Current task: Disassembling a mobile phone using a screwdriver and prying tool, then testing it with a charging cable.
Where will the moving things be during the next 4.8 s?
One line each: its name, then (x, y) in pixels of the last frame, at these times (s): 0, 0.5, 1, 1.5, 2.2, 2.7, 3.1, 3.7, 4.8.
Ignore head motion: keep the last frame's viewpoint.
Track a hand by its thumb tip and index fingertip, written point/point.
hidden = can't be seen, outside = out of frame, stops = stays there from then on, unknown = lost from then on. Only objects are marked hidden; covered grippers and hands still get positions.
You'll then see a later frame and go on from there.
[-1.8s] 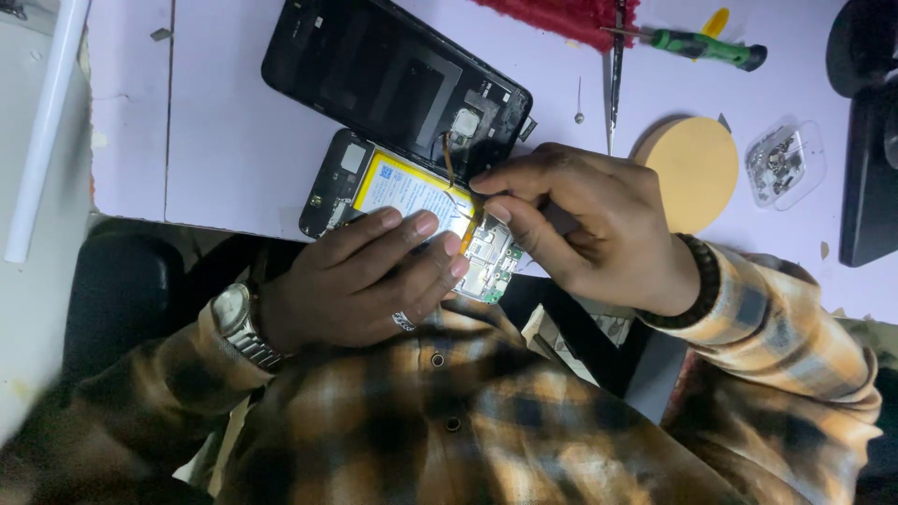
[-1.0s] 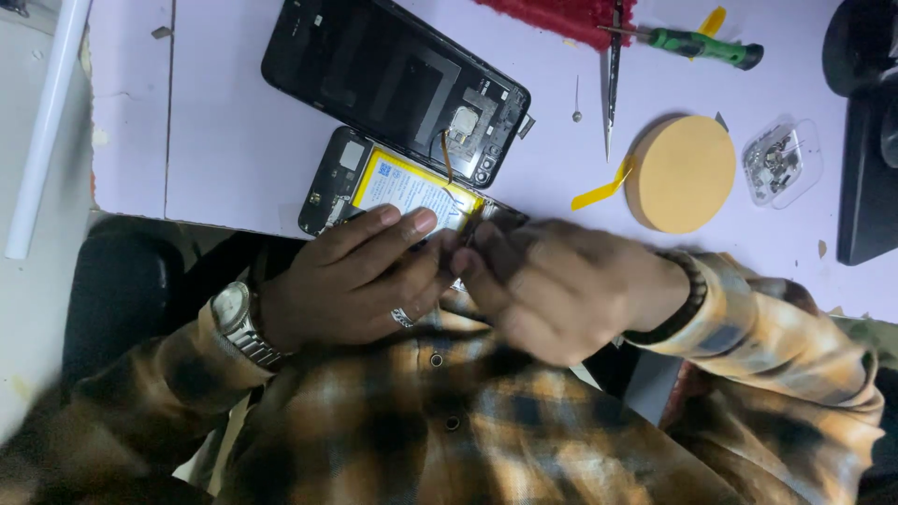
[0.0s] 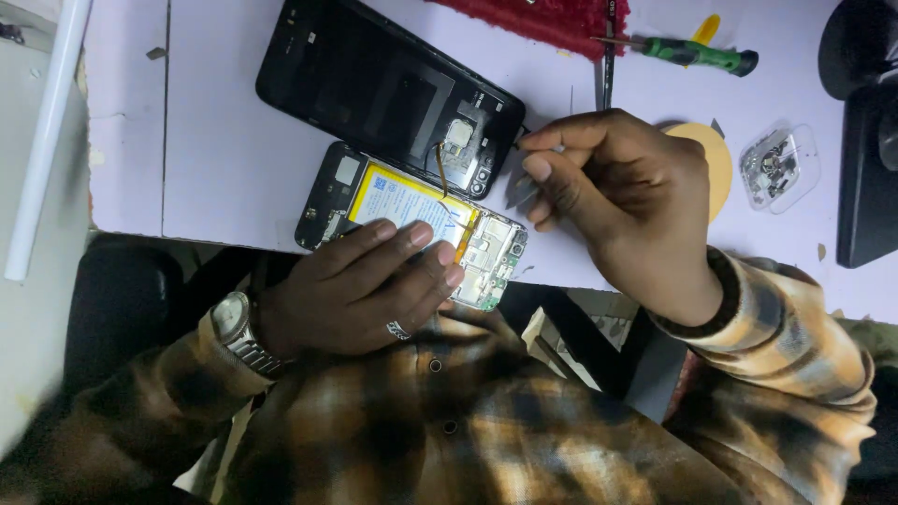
opened phone body with yellow-edged battery: (410, 226) (396, 235) (347, 232) stops
thin metal prying blade: (539, 143) (519, 167) (457, 260) (450, 248) (448, 251) (445, 253) (438, 273) (424, 288) (454, 307)
left hand: (444, 306)/(458, 273) (436, 287)/(436, 292) (404, 258)/(397, 279) (409, 262)/(404, 272) (411, 277)/(404, 275) (402, 283)/(403, 273) (407, 271)/(402, 276) stops
right hand: (536, 161)/(531, 148) (523, 180)/(525, 152) (486, 263)/(482, 240) (475, 242)/(458, 237) (470, 242)/(457, 243) (471, 247)/(457, 242) (466, 286)/(451, 268) (433, 301)/(468, 319) (475, 325)/(466, 329)

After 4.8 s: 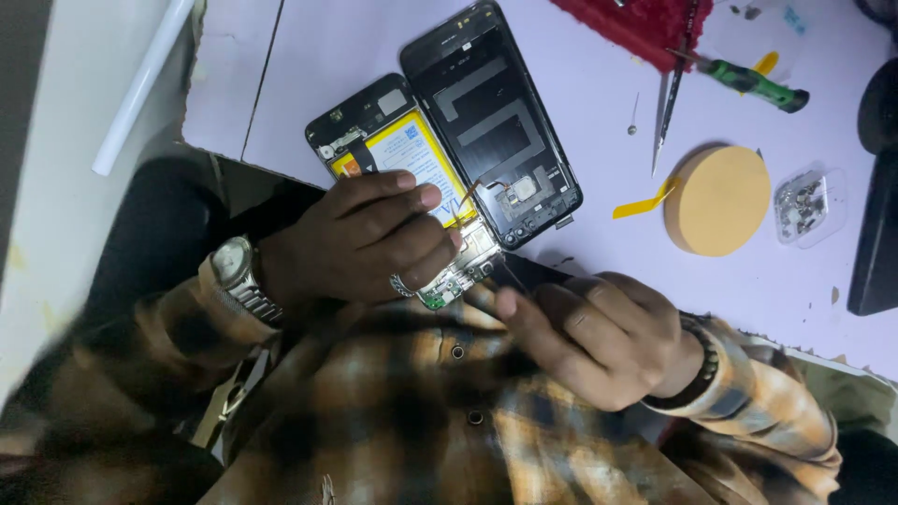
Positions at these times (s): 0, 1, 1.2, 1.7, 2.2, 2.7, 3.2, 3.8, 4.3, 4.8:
opened phone body with yellow-edged battery: (404, 191) (535, 205) (573, 249) (514, 209) (540, 230) (555, 226) (560, 216) (567, 210) (564, 211) (558, 211)
black phone back cover: (491, 123) (491, 123) (491, 123) (491, 123) (491, 123) (538, 81) (480, 108) stops
thin metal prying blade: (502, 275) hidden hidden hidden hidden hidden hidden hidden (746, 212) (721, 191)
left hand: (450, 240)/(457, 239) (616, 404)/(646, 266) (585, 269)/(589, 167) (467, 261)/(486, 206) (466, 367)/(508, 252) (478, 233)/(494, 96) (441, 281)/(432, 170) (485, 299)/(525, 265) (490, 279)/(524, 265) (484, 290)/(518, 269)
right hand: (518, 296)/(513, 296) outside (593, 464)/(597, 424) (516, 310)/(530, 304) (536, 293)/(585, 259) (516, 295)/(523, 276) (516, 287)/(531, 272) (556, 304)/(554, 277) (738, 250)/(739, 244) (705, 247)/(706, 225)

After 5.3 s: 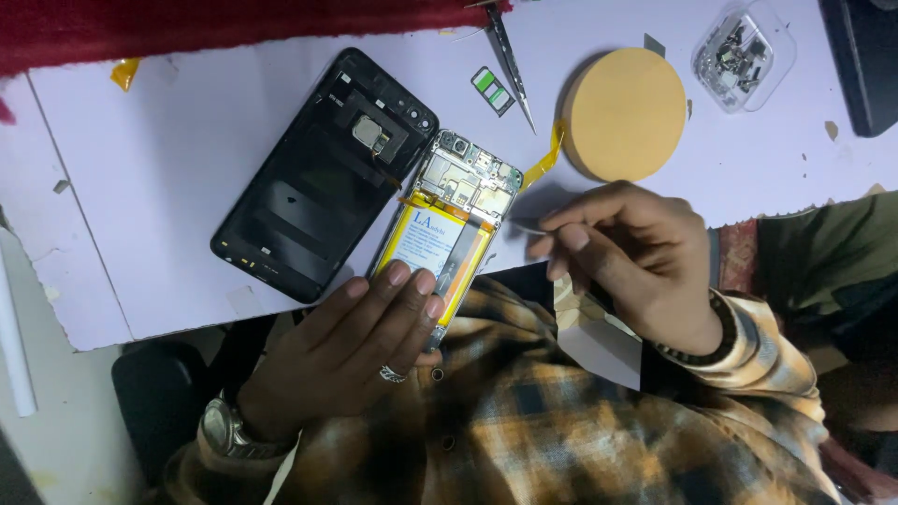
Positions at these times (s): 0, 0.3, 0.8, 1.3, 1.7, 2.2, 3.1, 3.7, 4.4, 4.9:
thin metal prying blade: (530, 227) (526, 226) (519, 236) (517, 230) (518, 229) (586, 178) (576, 155) stops
right hand: (574, 230)/(562, 225) (565, 222)/(545, 222) (553, 246)/(536, 232) (555, 242)/(537, 230) (557, 246)/(540, 233) (611, 203)/(630, 186) (489, 236)/(494, 217) (487, 207)/(506, 220) (487, 217)/(498, 226) (504, 224)/(508, 203)

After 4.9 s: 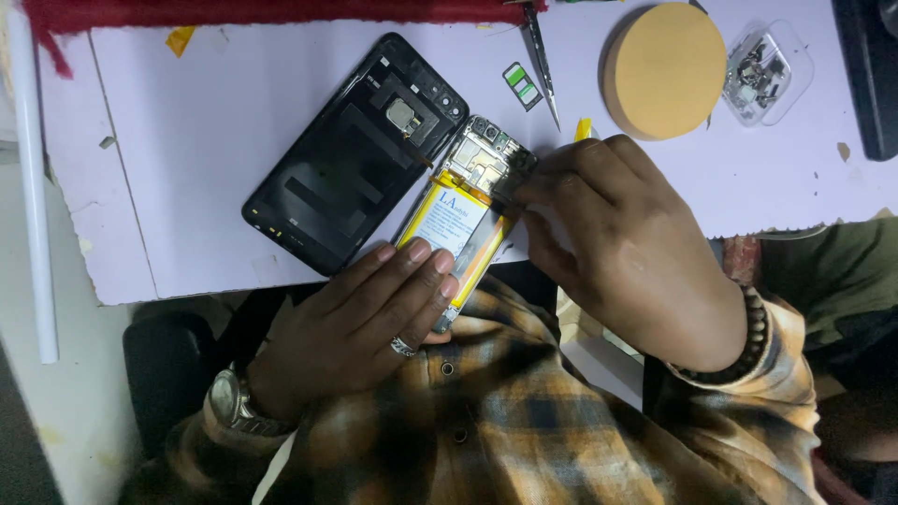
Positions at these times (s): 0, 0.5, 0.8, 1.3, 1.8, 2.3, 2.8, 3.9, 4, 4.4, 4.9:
opened phone body with yellow-edged battery: (455, 220) (447, 223) (435, 223) (423, 230) (431, 223) (430, 224) (429, 222) (433, 226) (425, 226) stops
thin metal prying blade: (601, 146) (601, 146) (600, 186) (543, 221) (522, 227) (514, 229) (515, 234) (572, 201) (566, 203) (574, 179) (574, 179)
left hand: (452, 335)/(452, 276) (461, 359)/(435, 286) (424, 306)/(420, 292) (484, 325)/(484, 258) (456, 241)/(446, 247) (455, 231)/(440, 257) (454, 224)/(446, 252) (410, 267)/(416, 262) (416, 286)/(426, 280) (424, 302)/(418, 310) (425, 300)/(418, 303)
right hand: (526, 210)/(531, 190) (631, 169)/(645, 131) (591, 257)/(617, 203) (579, 230)/(575, 213) (548, 210)/(530, 211) (539, 215)/(524, 209) (540, 219)/(522, 216) (595, 194)/(588, 185) (595, 191)/(583, 172) (502, 262)/(495, 234) (484, 254)/(480, 234)

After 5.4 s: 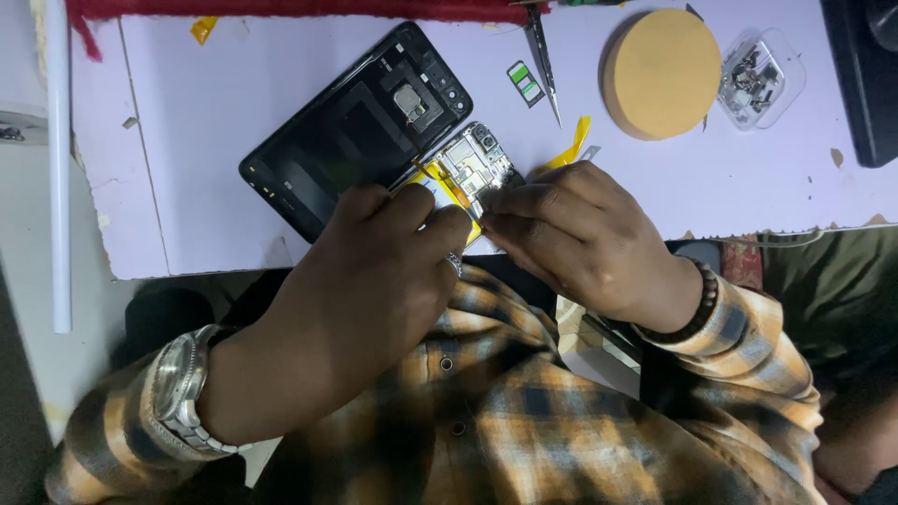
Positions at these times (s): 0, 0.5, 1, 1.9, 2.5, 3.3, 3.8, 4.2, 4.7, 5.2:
left hand: (433, 280)/(426, 286) (432, 277)/(428, 284) (436, 278)/(439, 277) (435, 277)/(429, 290) (438, 275)/(439, 283) (442, 278)/(446, 277) (440, 276)/(434, 291) (434, 279)/(453, 258) (438, 284)/(435, 296) (436, 290)/(430, 293)
right hand: (487, 233)/(495, 224) (498, 252)/(478, 229) (503, 302)/(479, 232) (592, 254)/(543, 182) (601, 293)/(541, 196) (618, 326)/(532, 211) (613, 342)/(529, 216) (601, 337)/(532, 220) (563, 304)/(551, 255) (491, 217)/(490, 229)

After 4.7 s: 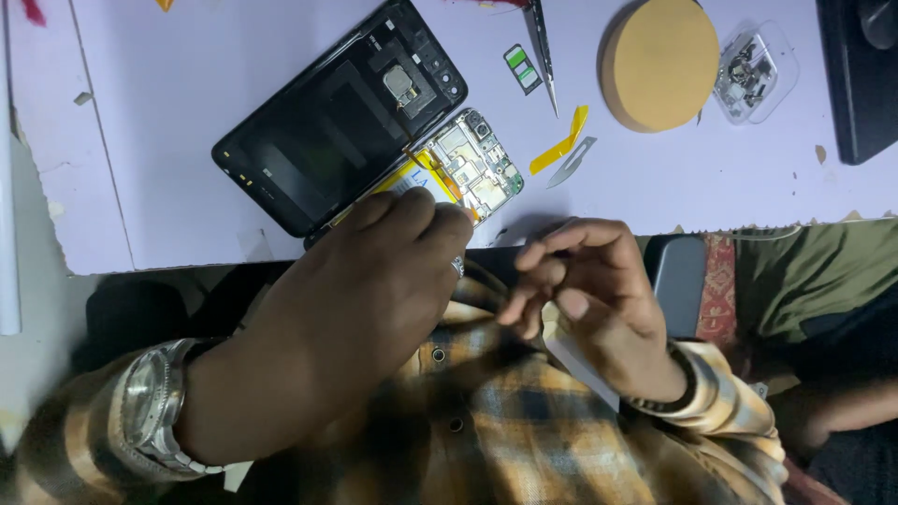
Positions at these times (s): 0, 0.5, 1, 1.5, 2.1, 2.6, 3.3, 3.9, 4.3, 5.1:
left hand: (430, 277)/(426, 290) (428, 284)/(422, 287) (435, 276)/(417, 287) (439, 274)/(413, 301) (431, 277)/(411, 301) (422, 274)/(407, 305) (426, 269)/(440, 242) (430, 273)/(441, 244) (429, 271)/(442, 241) (439, 270)/(448, 255)
right hand: (562, 299)/(549, 248) (487, 207)/(486, 220) (481, 222)/(493, 218) (464, 218)/(495, 213) (470, 218)/(491, 216) (537, 187)/(543, 166) (505, 265)/(477, 218) (522, 260)/(481, 217) (514, 256)/(478, 219) (557, 211)/(513, 197)

